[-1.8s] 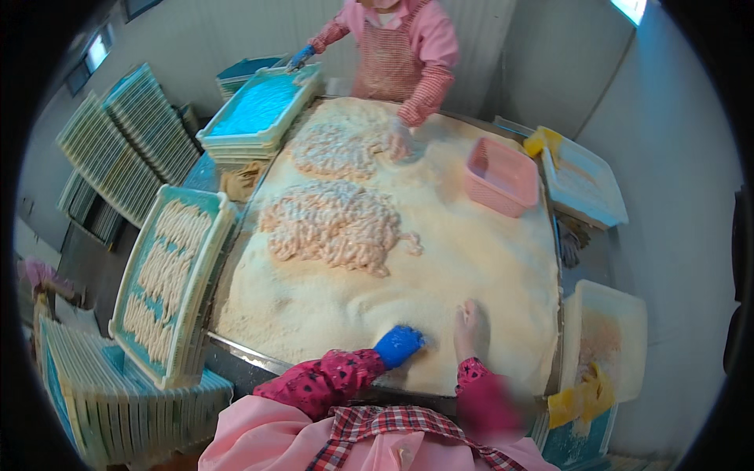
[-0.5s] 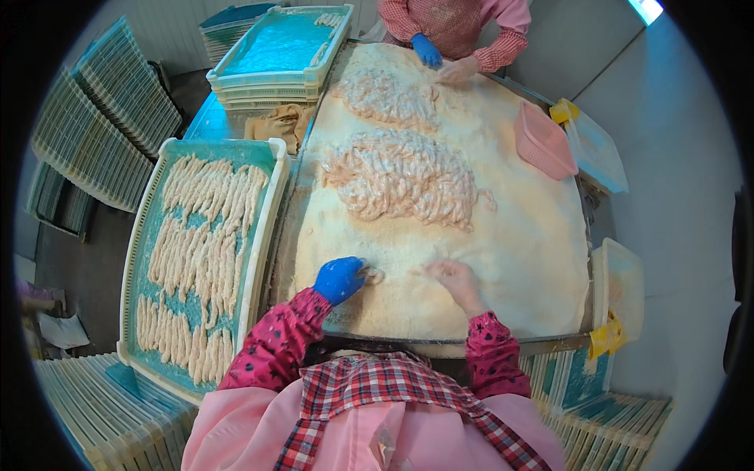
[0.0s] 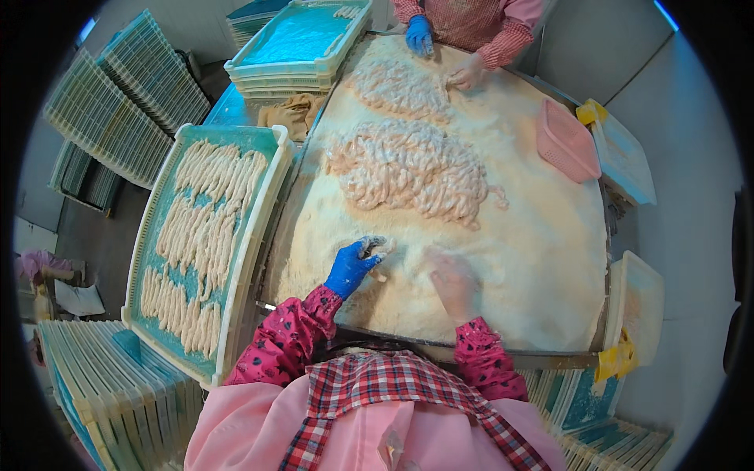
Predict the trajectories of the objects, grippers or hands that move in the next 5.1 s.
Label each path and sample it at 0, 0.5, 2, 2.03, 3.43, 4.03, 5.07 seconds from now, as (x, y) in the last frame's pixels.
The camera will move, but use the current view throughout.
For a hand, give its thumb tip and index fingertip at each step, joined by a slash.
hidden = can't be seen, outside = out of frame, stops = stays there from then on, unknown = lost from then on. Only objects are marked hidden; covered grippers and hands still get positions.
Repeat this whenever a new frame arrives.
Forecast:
floured chicken strip: (377, 250) (384, 273) (177, 166) (177, 166) hidden hidden hidden
floured chicken strip: (412, 265) (399, 270) (184, 162) (184, 162) hidden hidden hidden
floured chicken strip: hidden hidden (379, 232) (380, 245) (382, 266) (290, 219) (158, 286)
left hand: (377, 257)/(377, 243) (380, 260)/(390, 253) (194, 170)/(201, 160) (201, 170)/(208, 159) (378, 255)/(385, 253) (271, 207)/(294, 197) (158, 262)/(153, 244)
right hand: (433, 274)/(434, 254) (414, 258)/(419, 232) (409, 256)/(411, 240) (415, 263)/(417, 247) (401, 253)/(408, 230) (414, 182)/(419, 167) (424, 180)/(424, 170)

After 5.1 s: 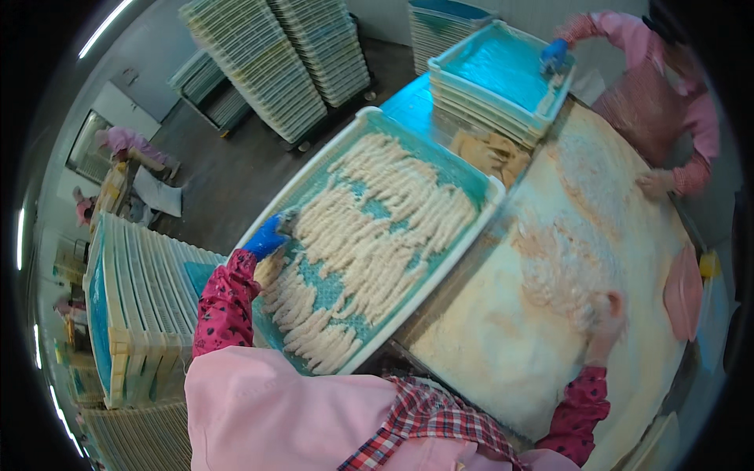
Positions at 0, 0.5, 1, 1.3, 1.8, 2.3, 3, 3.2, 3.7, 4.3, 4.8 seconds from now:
floured chicken strip: (601, 306) (519, 348) (526, 361) (493, 331) (264, 255) hidden hidden hidden hidden hidden hidden
floured chicken strip: hidden hidden hidden hidden hidden (561, 374) (518, 338) (516, 347) (524, 354) (263, 238) (265, 246)
left hand: (283, 236)/(284, 213) (486, 354)/(511, 327) (531, 342)/(537, 334) (483, 303)/(502, 306) (240, 235)/(248, 227) (379, 241)/(390, 226) (521, 327)/(532, 324) (520, 330)/(539, 329) (529, 353)/(541, 331) (248, 236)/(270, 219) (230, 232)/(251, 224)
right hand: (594, 301)/(598, 291) (536, 370)/(551, 357) (544, 354)/(566, 331) (559, 324)/(579, 306) (613, 327)/(617, 323) (560, 367)/(571, 355) (538, 364)/(547, 348) (527, 369)/(534, 348) (521, 365)/(537, 338) (598, 324)/(607, 314) (599, 317)/(608, 311)

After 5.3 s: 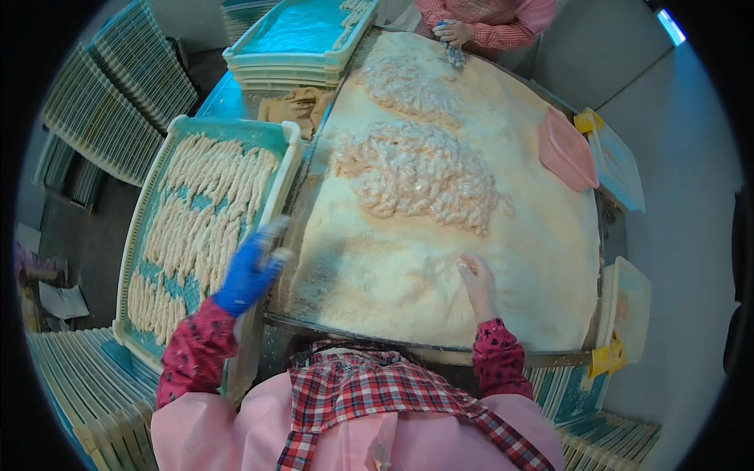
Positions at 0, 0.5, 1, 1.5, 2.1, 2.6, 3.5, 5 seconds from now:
floured chicken strip: (448, 264) (409, 270) (357, 245) (357, 244) (420, 264) (385, 267) (156, 220) hidden
floured chicken strip: hidden (457, 216) (436, 264) (423, 260) (431, 266) (396, 277) (157, 230) hidden
left hand: (278, 256)/(278, 223) (406, 275)/(411, 261) (358, 257)/(365, 238) (375, 255)/(374, 230) (416, 279)/(420, 259) (359, 239)/(384, 235) (144, 203)/(152, 200) (392, 281)/(399, 265)
right hand: (440, 278)/(442, 265) (464, 219)/(460, 207) (444, 286)/(451, 266) (438, 283)/(438, 258) (460, 279)/(465, 261) (448, 217)/(459, 199) (464, 209)/(469, 202) (436, 260)/(443, 245)

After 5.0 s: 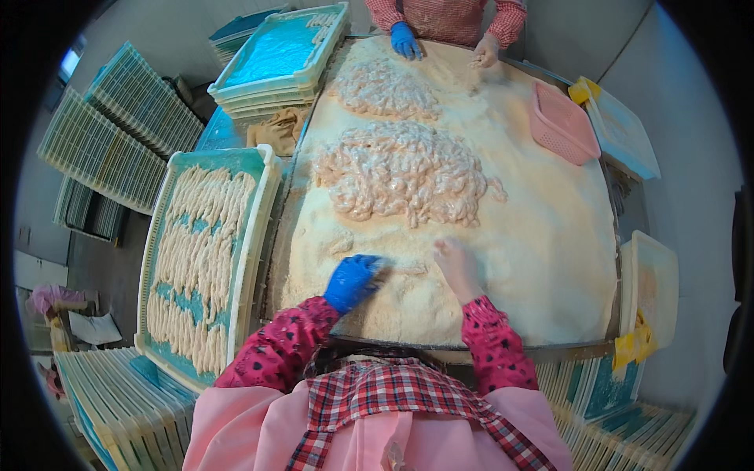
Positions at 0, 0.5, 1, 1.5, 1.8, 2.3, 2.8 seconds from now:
floured chicken strip: (403, 270) (359, 280) (141, 258) (158, 284) hidden hidden hidden
left hand: (383, 282)/(389, 265) (342, 256)/(358, 253) (140, 250)/(142, 241) (153, 265)/(160, 271) (164, 234)/(160, 231) (172, 221)/(167, 216) (171, 219)/(170, 218)
right hand: (428, 257)/(434, 242) (414, 228)/(415, 215) (424, 236)/(422, 218) (431, 242)/(429, 233) (424, 266)/(430, 248) (419, 268)/(425, 248) (431, 260)/(436, 245)

